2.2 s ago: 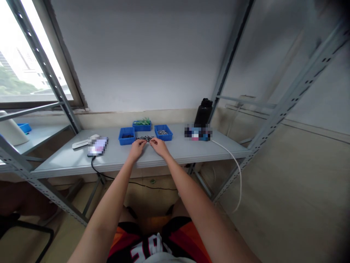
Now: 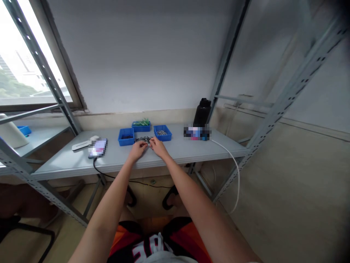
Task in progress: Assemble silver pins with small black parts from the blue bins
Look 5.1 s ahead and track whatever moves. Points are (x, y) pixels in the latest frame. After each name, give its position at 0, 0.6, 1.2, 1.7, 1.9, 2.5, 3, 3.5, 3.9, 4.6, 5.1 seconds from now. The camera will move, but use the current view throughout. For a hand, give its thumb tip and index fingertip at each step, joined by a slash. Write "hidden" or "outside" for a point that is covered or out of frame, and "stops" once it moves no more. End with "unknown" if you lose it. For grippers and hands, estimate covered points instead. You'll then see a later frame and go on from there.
left hand: (147, 145)/(149, 146) (145, 144)/(147, 145) (145, 142)/(147, 143) (146, 144)/(147, 146) (145, 143)/(146, 144) (146, 142)/(147, 142) (128, 132)/(126, 131) (142, 142)/(141, 143) (139, 143)/(140, 144) (144, 145)/(146, 146) (144, 142)/(145, 143)

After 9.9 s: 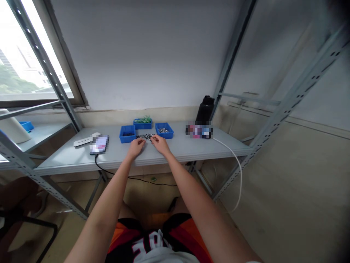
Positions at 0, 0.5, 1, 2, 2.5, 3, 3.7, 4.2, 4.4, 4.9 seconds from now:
small silver pins: (152, 139) (151, 141) (152, 138) (153, 139) (152, 139) (152, 139) (151, 140) (162, 131) hidden hidden
right hand: (151, 139)/(150, 140) (150, 142)/(148, 143) (151, 139)/(150, 140) (151, 139)/(150, 140) (152, 140)/(150, 138) (152, 141)/(149, 141) (152, 142)/(149, 142) (155, 138)/(158, 127) (154, 140)/(151, 135) (151, 144)/(150, 144)

